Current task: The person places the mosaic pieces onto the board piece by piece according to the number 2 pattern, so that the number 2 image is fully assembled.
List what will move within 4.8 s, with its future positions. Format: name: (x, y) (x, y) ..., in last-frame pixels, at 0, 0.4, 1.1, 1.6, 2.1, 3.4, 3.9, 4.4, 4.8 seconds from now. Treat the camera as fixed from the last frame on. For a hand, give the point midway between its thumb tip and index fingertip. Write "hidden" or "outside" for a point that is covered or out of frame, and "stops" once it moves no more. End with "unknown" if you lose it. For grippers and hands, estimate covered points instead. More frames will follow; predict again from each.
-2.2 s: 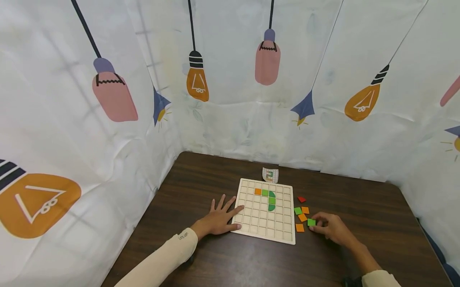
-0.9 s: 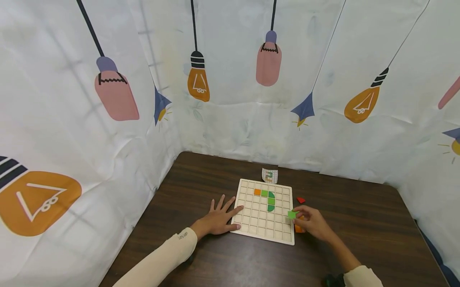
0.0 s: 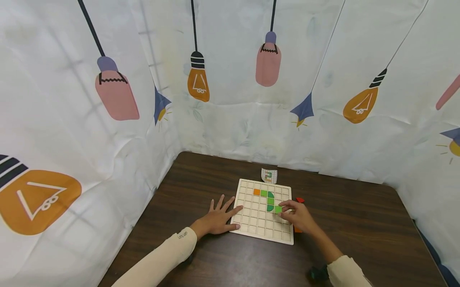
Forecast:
light green square tile: (278, 210) (272, 208) (266, 207) stops
right hand: (273, 213) (267, 211) (260, 211) (257, 210) stops

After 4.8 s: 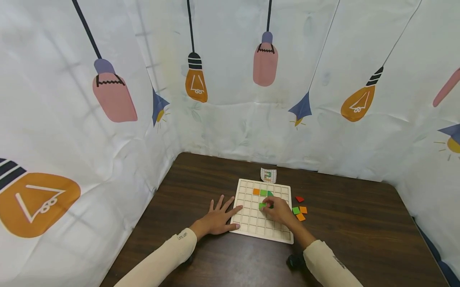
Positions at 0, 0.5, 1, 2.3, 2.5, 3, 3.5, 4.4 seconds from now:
right hand: (255, 209) (268, 203) (291, 200) stops

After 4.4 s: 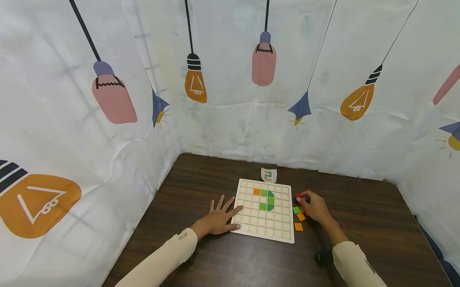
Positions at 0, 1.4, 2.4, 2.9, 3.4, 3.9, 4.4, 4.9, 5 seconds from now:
red quarter-circle tile: (299, 196) (279, 196) (272, 199) (267, 201) (262, 204) (258, 205) stops
right hand: (294, 199) (273, 199) (266, 201) (260, 205) (256, 206) (251, 207) stops

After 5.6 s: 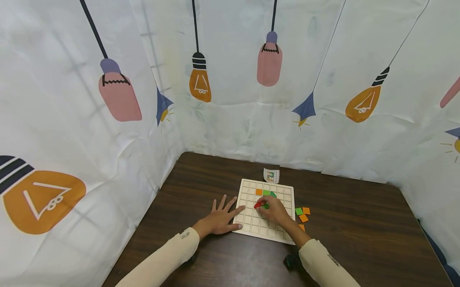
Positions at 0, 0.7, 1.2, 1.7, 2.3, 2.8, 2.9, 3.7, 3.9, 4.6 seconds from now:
right hand: (251, 209) (250, 208) (250, 208) (251, 208) (250, 208) (250, 208) (250, 208) (256, 206) (263, 206) (289, 211)

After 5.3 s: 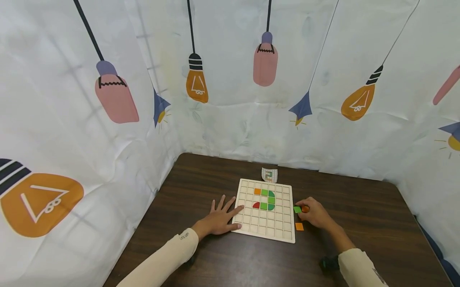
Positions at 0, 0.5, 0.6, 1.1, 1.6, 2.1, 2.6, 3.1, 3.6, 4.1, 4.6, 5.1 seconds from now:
light green square tile: (298, 210) (298, 208) (297, 208) (297, 208) (297, 208) (298, 208) (298, 206) (293, 205) (290, 208) (282, 210) (274, 211) (267, 211)
right hand: (292, 212) (292, 211) (292, 211) (291, 211) (290, 211) (290, 211) (288, 207) (285, 208) (282, 211) (275, 213) (267, 215) (261, 214)

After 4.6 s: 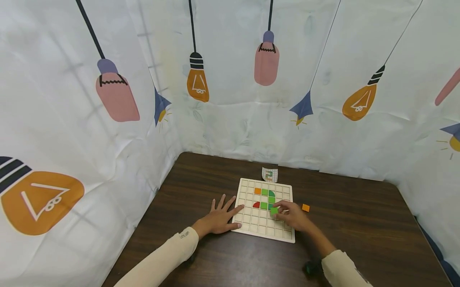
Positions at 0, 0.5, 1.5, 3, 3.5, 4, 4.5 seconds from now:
light green square tile: (274, 210) (267, 211) (259, 212) stops
right hand: (267, 214) (262, 214) (251, 215) stops

